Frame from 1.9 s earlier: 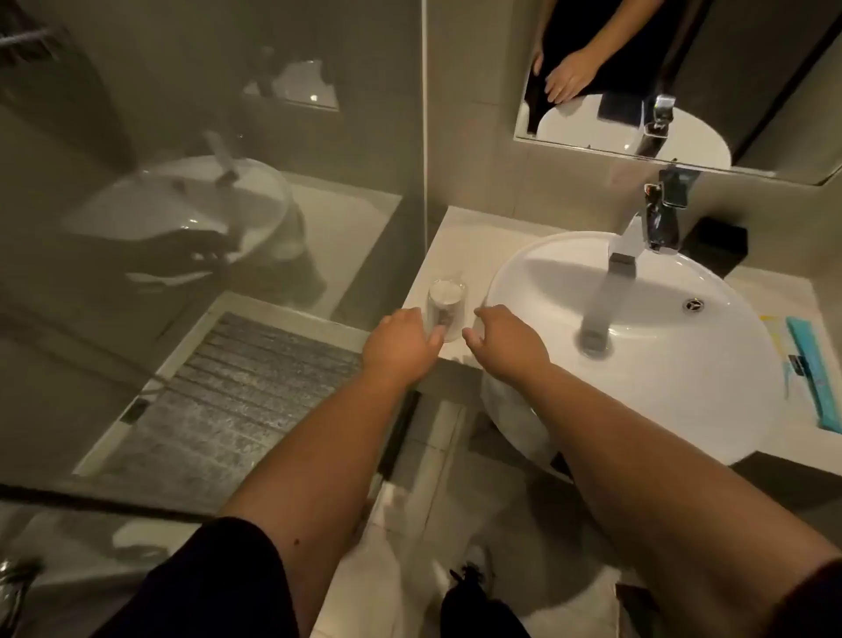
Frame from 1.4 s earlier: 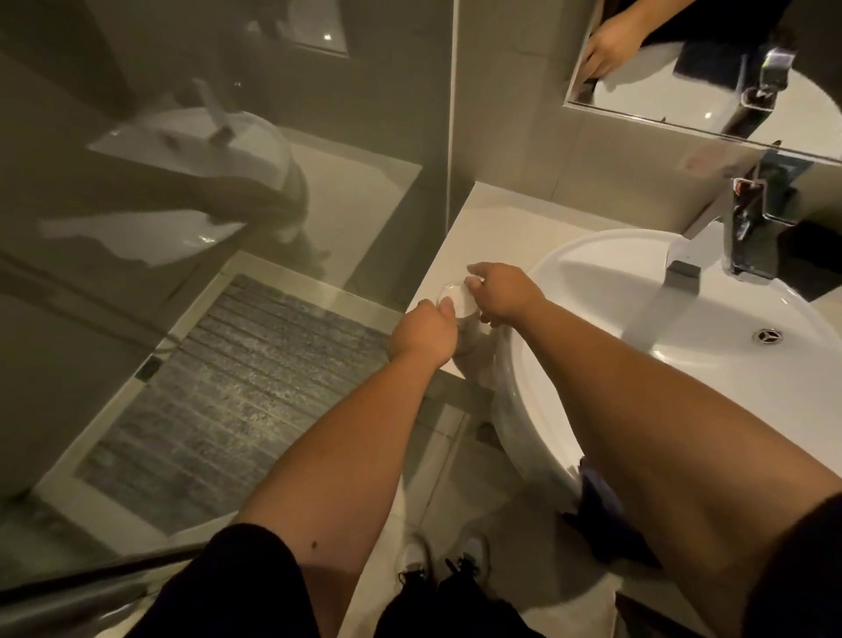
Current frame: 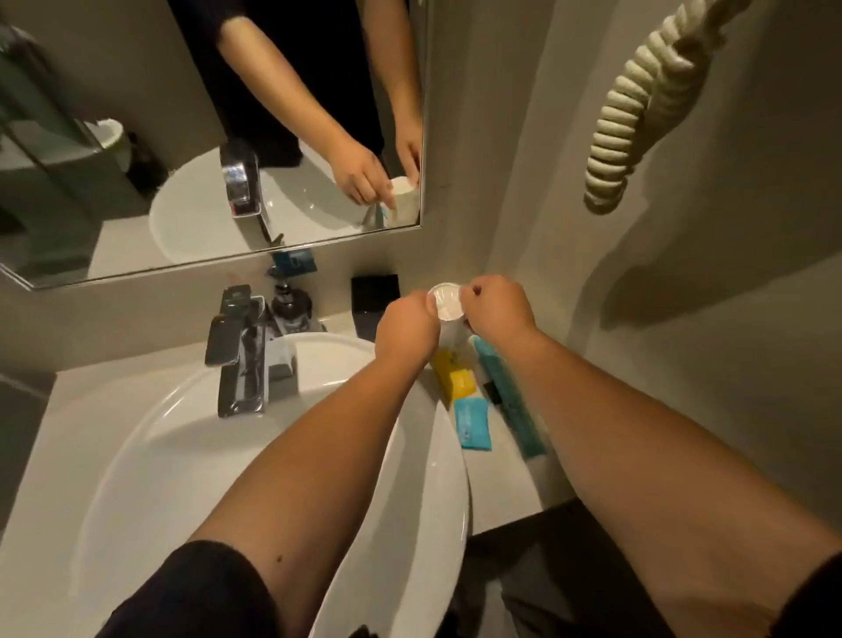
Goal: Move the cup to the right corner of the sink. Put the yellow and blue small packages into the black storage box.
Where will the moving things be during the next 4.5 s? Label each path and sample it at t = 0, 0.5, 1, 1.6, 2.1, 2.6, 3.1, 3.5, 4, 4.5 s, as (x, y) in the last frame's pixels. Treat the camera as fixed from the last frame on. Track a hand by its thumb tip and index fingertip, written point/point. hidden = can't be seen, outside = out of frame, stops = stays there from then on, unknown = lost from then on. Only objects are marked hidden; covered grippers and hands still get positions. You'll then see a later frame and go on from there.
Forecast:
plastic-wrapped white cup: (449, 312) (455, 289) stops
small yellow packet: (454, 375) (454, 375) (454, 375) (462, 378) (461, 372) (433, 328) (376, 310) (374, 302) (372, 294) (371, 287)
small blue packet: (472, 424) (472, 424) (472, 424) (469, 419) (470, 419) (453, 339) (395, 308) (379, 282) (377, 301) (376, 304)
left hand: (428, 300)/(430, 315) (428, 291)/(431, 289) (432, 263)/(422, 278) (439, 367)/(436, 357) (442, 359)/(442, 353) (429, 315)/(437, 325) (371, 287)/(379, 292) (360, 256)/(359, 256) (359, 281)/(358, 284) (357, 284)/(356, 280)
right hand: (470, 291)/(465, 314) (471, 274)/(470, 290) (470, 269)/(483, 259) (467, 418)/(490, 411) (468, 421)/(478, 421) (459, 334)/(460, 346) (403, 286)/(400, 265) (385, 260)/(383, 261) (385, 283)/(387, 285) (382, 288)/(392, 281)

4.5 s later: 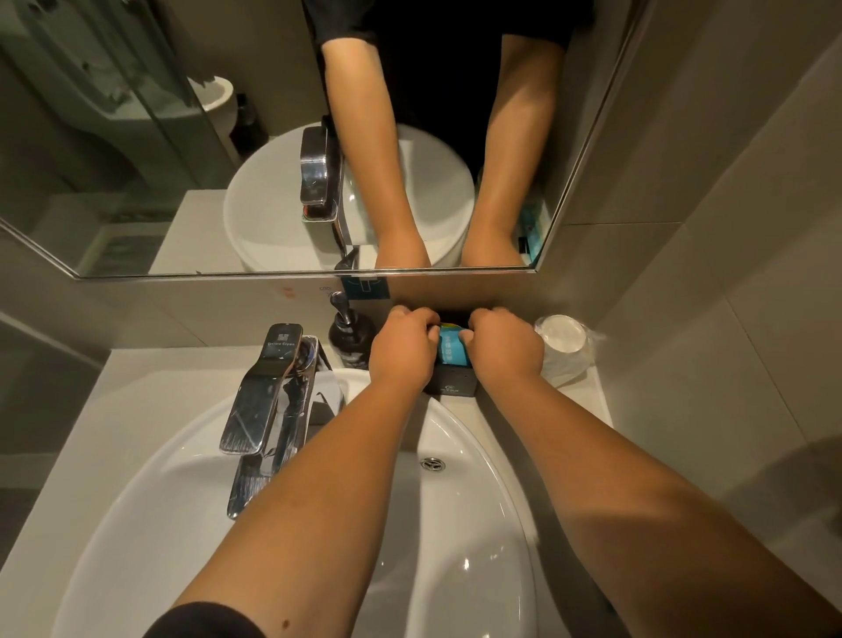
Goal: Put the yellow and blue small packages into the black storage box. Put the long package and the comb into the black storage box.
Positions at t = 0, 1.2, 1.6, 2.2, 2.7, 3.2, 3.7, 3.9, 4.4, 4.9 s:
long teal package: hidden (592, 465) (588, 472) (599, 512) (492, 273) (455, 316) (445, 303) stops
comb in white wrapper: (581, 499) (581, 499) (581, 499) (581, 499) (581, 499) (581, 499) (581, 499) (581, 499) (569, 505) (477, 275)
left hand: (434, 321)/(434, 313) (433, 405)/(408, 364) (432, 407)/(407, 366) (426, 402)/(408, 367) (474, 275)/(482, 283) (439, 326)/(441, 333) (414, 350)/(414, 349) (421, 421)/(405, 387) (425, 426)/(405, 378) (453, 297)/(450, 290)
right hand: (464, 330)/(477, 321) (591, 544)/(600, 512) (593, 493)/(614, 497) (594, 498)/(615, 514) (501, 292)/(502, 305) (461, 338)/(468, 361) (572, 380)/(564, 397) (597, 482)/(587, 484) (589, 526)/(593, 538) (471, 303)/(473, 322)

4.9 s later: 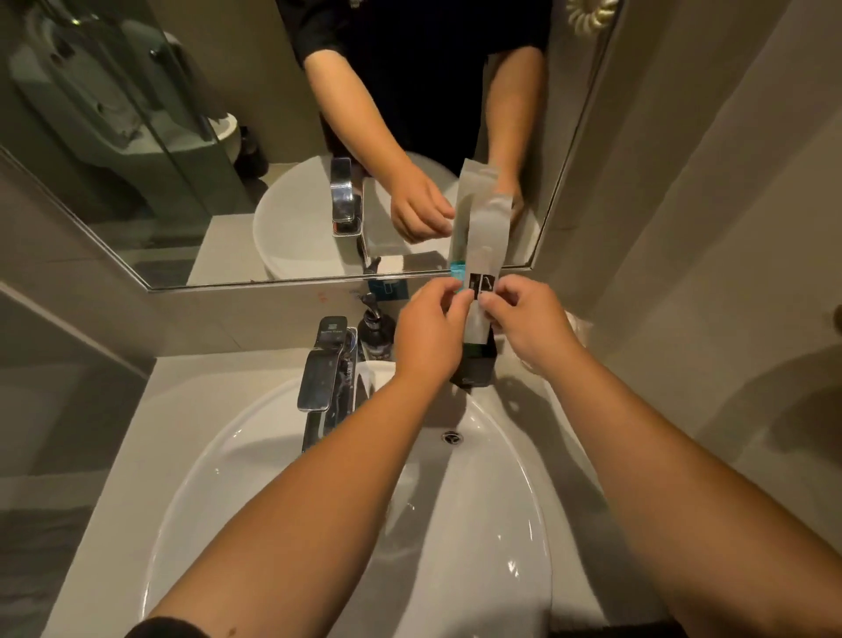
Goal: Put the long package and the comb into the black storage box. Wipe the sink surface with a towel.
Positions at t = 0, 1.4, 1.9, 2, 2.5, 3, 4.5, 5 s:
comb in white wrapper: (484, 272) (464, 324) stops
dark navy towel: hidden hidden outside outside outside outside (154, 475) outside
left hand: (467, 290)/(463, 286) (438, 469)/(429, 434) outside/(318, 594) outside outside outside (126, 508)/(158, 460) outside
right hand: (480, 295)/(484, 310) (456, 481)/(456, 434) outside/(378, 584) outside outside outside (282, 469)/(299, 414) (286, 470)/(288, 404)

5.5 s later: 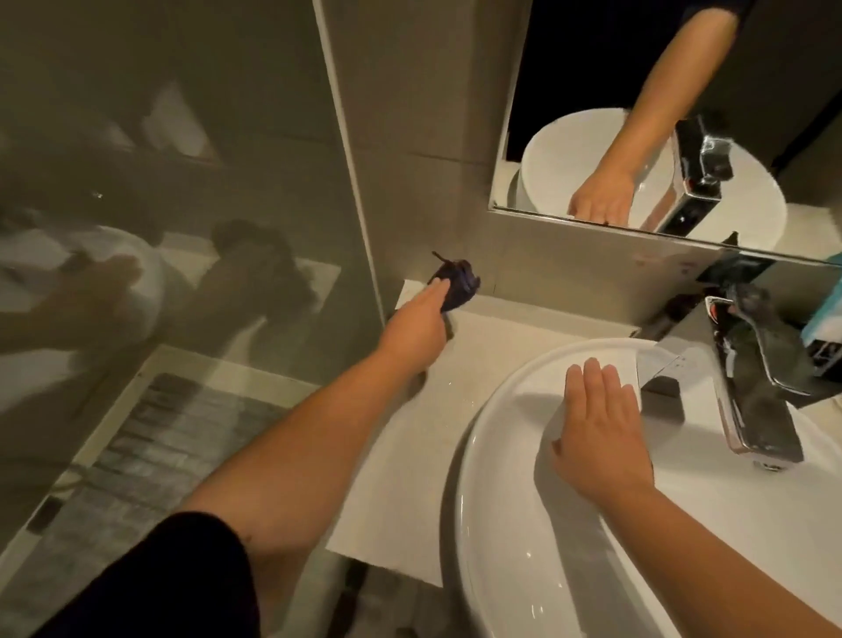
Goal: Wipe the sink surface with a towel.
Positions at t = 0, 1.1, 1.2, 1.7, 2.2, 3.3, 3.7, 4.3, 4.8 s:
dark navy towel: (454, 284) outside outside (494, 270) (461, 371) outside outside hidden hidden
left hand: (434, 313)/(444, 279) outside outside (472, 299)/(487, 273) (457, 396)/(496, 372) outside outside unknown
right hand: (563, 432)/(580, 368) (568, 438)/(578, 366) (569, 440)/(580, 367) (555, 434)/(579, 363) (556, 437)/(580, 366) outside outside unknown

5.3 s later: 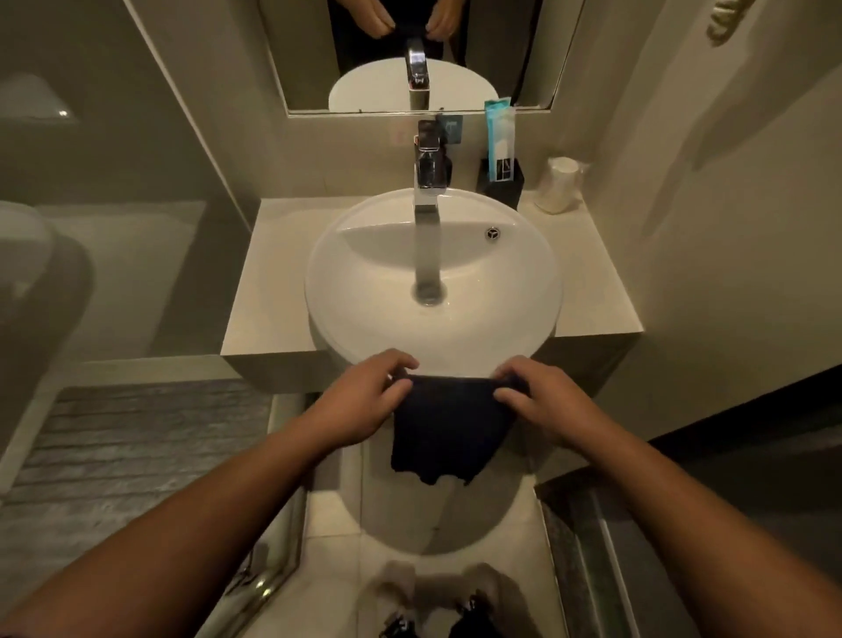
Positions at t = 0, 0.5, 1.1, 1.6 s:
dark navy towel: (449, 425) (443, 373) (439, 381) (443, 393)
left hand: (411, 378)/(419, 360) (401, 341)/(398, 329) (395, 392)/(410, 365) (421, 365)/(408, 379)
right hand: (495, 391)/(489, 381) (472, 338)/(469, 334) (473, 388)/(454, 366) (468, 386)/(484, 391)

